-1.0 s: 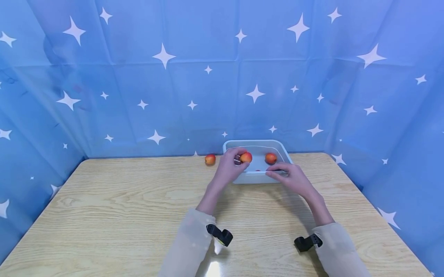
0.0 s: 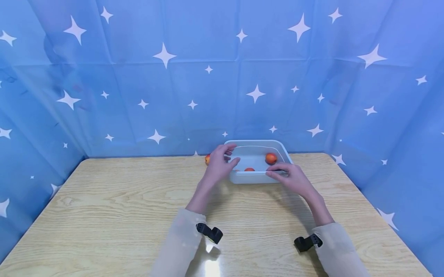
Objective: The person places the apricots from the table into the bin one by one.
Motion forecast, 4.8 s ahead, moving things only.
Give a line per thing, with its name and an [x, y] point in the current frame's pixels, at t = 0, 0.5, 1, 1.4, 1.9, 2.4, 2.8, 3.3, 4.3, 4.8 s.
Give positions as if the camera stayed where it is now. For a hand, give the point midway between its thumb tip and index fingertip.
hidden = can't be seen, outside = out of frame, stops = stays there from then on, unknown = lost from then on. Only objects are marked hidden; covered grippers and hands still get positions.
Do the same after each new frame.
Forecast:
red-orange apricot: [209, 160] [209, 160] [209, 160] [209, 160] [209, 160] [210, 160] [209, 164] [208, 161] [219, 152] [229, 153]
left hand: [244, 153] [236, 151] [227, 150] [222, 153] [220, 156] [220, 160] [218, 162] [218, 160] [228, 151] [239, 152]

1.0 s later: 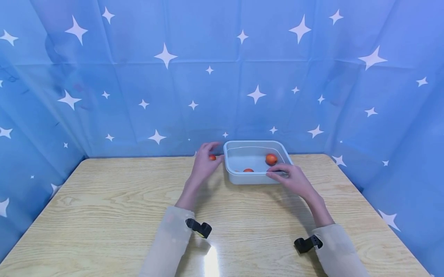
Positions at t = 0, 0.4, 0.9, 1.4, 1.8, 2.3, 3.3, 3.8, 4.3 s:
red-orange apricot: [212, 158] [212, 158] [212, 158] [211, 161] [209, 164] [209, 162] [219, 152] [230, 154] [239, 157]
left hand: [227, 150] [222, 154] [220, 157] [220, 160] [218, 162] [218, 161] [228, 151] [239, 152] [248, 157]

